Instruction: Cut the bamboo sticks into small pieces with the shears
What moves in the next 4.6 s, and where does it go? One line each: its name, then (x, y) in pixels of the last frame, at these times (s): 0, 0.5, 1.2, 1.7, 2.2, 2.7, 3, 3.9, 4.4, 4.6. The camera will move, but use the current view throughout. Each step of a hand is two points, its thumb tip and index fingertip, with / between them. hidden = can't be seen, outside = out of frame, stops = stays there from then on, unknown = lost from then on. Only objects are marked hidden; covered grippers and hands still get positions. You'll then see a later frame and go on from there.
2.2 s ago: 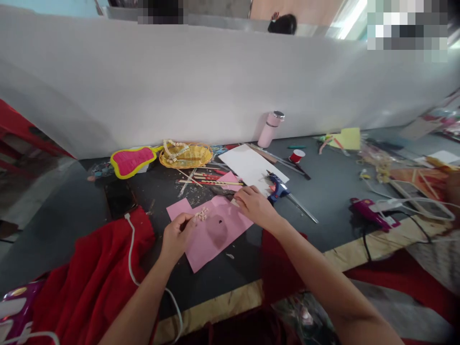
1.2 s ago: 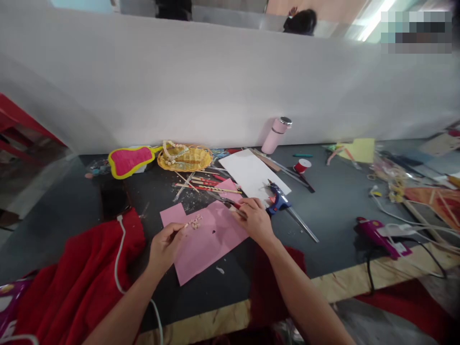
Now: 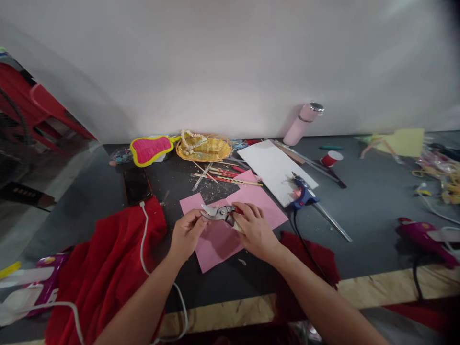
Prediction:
left hand: (207, 217)/(209, 221) (207, 219)/(209, 223) (208, 221)/(207, 231) (209, 223)/(207, 230) (211, 222)/(208, 224) (211, 225)/(203, 228) (209, 222)/(203, 228) (210, 225)/(206, 229) (211, 223)/(204, 227) (211, 227)/(207, 231)
right hand: (241, 227)/(230, 215) (236, 226)/(232, 205) (237, 224)/(229, 206) (238, 227)/(228, 209) (242, 226)/(231, 204) (241, 230)/(229, 207) (239, 229)/(229, 211) (240, 231)/(228, 210) (240, 227)/(230, 207) (242, 228)/(230, 206)

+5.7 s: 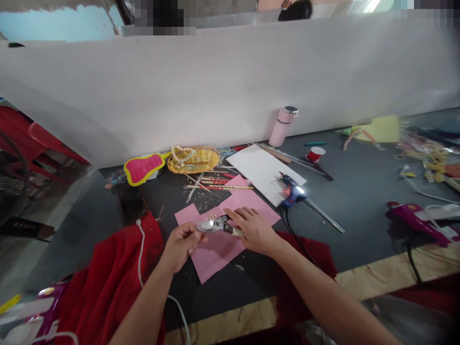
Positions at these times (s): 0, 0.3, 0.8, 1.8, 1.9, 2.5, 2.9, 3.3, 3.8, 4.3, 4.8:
red-handled pruning shears: (222, 223) (222, 225) (220, 224) (220, 226) (221, 225) (223, 228) (223, 230) (223, 227) (221, 230) (232, 209) (238, 205)
short bamboo stick: (198, 229) (197, 230) (195, 227) (194, 228) (195, 228) (196, 231) (196, 232) (197, 232) (196, 238) (176, 224) (209, 234)
left hand: (202, 231)/(196, 236) (202, 232)/(196, 237) (199, 229)/(194, 235) (199, 229)/(193, 236) (198, 230)/(193, 236) (199, 233)/(197, 239) (198, 236)/(197, 241) (200, 233)/(199, 239) (199, 238)/(199, 245) (180, 230)/(180, 235) (208, 238)/(207, 239)
right hand: (237, 229)/(224, 210) (235, 229)/(224, 212) (230, 229)/(223, 215) (231, 231)/(222, 216) (231, 231)/(222, 216) (233, 231)/(221, 215) (235, 237)/(221, 221) (234, 231)/(222, 212) (232, 233)/(222, 218) (236, 219)/(234, 199) (238, 214)/(238, 214)

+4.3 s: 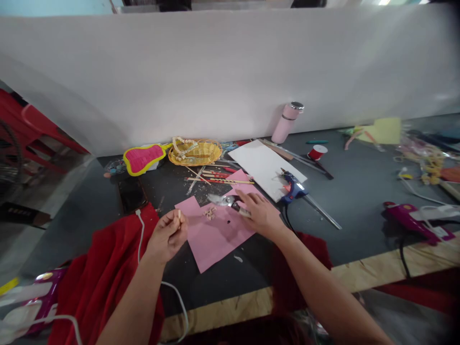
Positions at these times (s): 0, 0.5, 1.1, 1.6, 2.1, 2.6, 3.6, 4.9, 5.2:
red-handled pruning shears: (233, 203) (240, 199) (244, 200) (244, 200) (244, 200) (244, 200) (236, 199) (241, 201) (241, 201)
short bamboo stick: (179, 214) (210, 226) (219, 237) (219, 239) (193, 216) (191, 215) (193, 214) (214, 222) (214, 224)
left hand: (183, 220)/(182, 225) (210, 229)/(208, 231) (218, 238)/(217, 244) (217, 240)/(218, 247) (195, 217)/(196, 224) (193, 216)/(194, 222) (194, 216)/(196, 222) (212, 224)/(213, 224) (213, 225)/(215, 227)
right hand: (238, 213)/(236, 193) (240, 207)/(240, 208) (222, 234)/(225, 251) (225, 235)/(226, 254) (224, 228)/(223, 232) (215, 218)/(215, 217) (240, 203)/(233, 201) (219, 220)/(216, 219) (218, 224)/(216, 224)

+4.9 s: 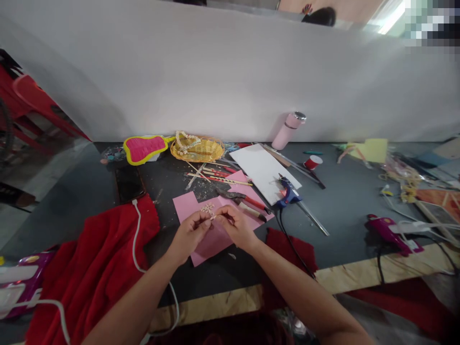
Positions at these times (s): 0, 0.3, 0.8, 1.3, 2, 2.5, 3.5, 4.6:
red-handled pruning shears: (241, 199) (241, 199) (241, 199) (241, 199) (241, 199) (241, 199) (241, 200) (229, 204)
short bamboo stick: (213, 218) (213, 220) (213, 220) (213, 222) (213, 222) (214, 223) (194, 206) (199, 209)
left hand: (211, 220)/(212, 220) (212, 220)/(213, 223) (212, 221)/(214, 226) (213, 223)/(214, 228) (212, 225)/(215, 228) (212, 225)/(214, 229) (194, 208)/(197, 215) (196, 211)/(199, 214)
right hand: (218, 216)/(215, 215) (217, 220)/(215, 220) (217, 223)/(215, 223) (217, 222)/(213, 222) (218, 221)/(211, 222) (217, 222)/(212, 222) (245, 203)/(245, 201) (238, 215)/(228, 208)

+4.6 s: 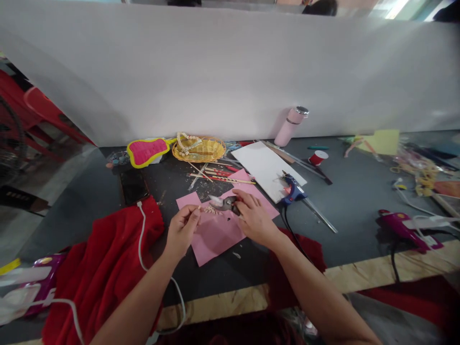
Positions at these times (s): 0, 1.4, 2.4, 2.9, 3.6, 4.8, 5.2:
red-handled pruning shears: (231, 203) (222, 213) (224, 214) stops
short bamboo stick: (201, 209) (198, 215) (200, 216) (200, 222) (200, 213) stops
left hand: (199, 211)/(202, 214) (206, 219)/(205, 228) (206, 220)/(204, 224) (207, 224)/(204, 228) (208, 218)/(205, 220) (208, 218)/(204, 222) (209, 219)/(206, 224)
right hand: (241, 214)/(231, 207) (229, 221)/(224, 201) (233, 218)/(225, 201) (233, 222)/(221, 202) (234, 217)/(224, 202) (232, 220)/(225, 208) (232, 218)/(224, 200)

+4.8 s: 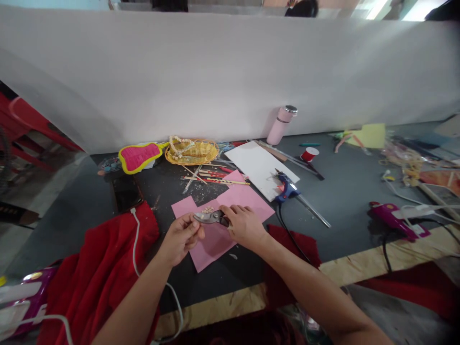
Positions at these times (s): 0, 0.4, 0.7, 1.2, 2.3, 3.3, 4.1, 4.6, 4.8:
right hand: (227, 221)/(220, 210) (226, 219)/(218, 201) (227, 221)/(218, 201) (225, 222)/(217, 203) (224, 227)/(220, 221) (223, 226)/(217, 207) (223, 215)/(223, 213) (223, 223)/(220, 217) (222, 224)/(220, 215)

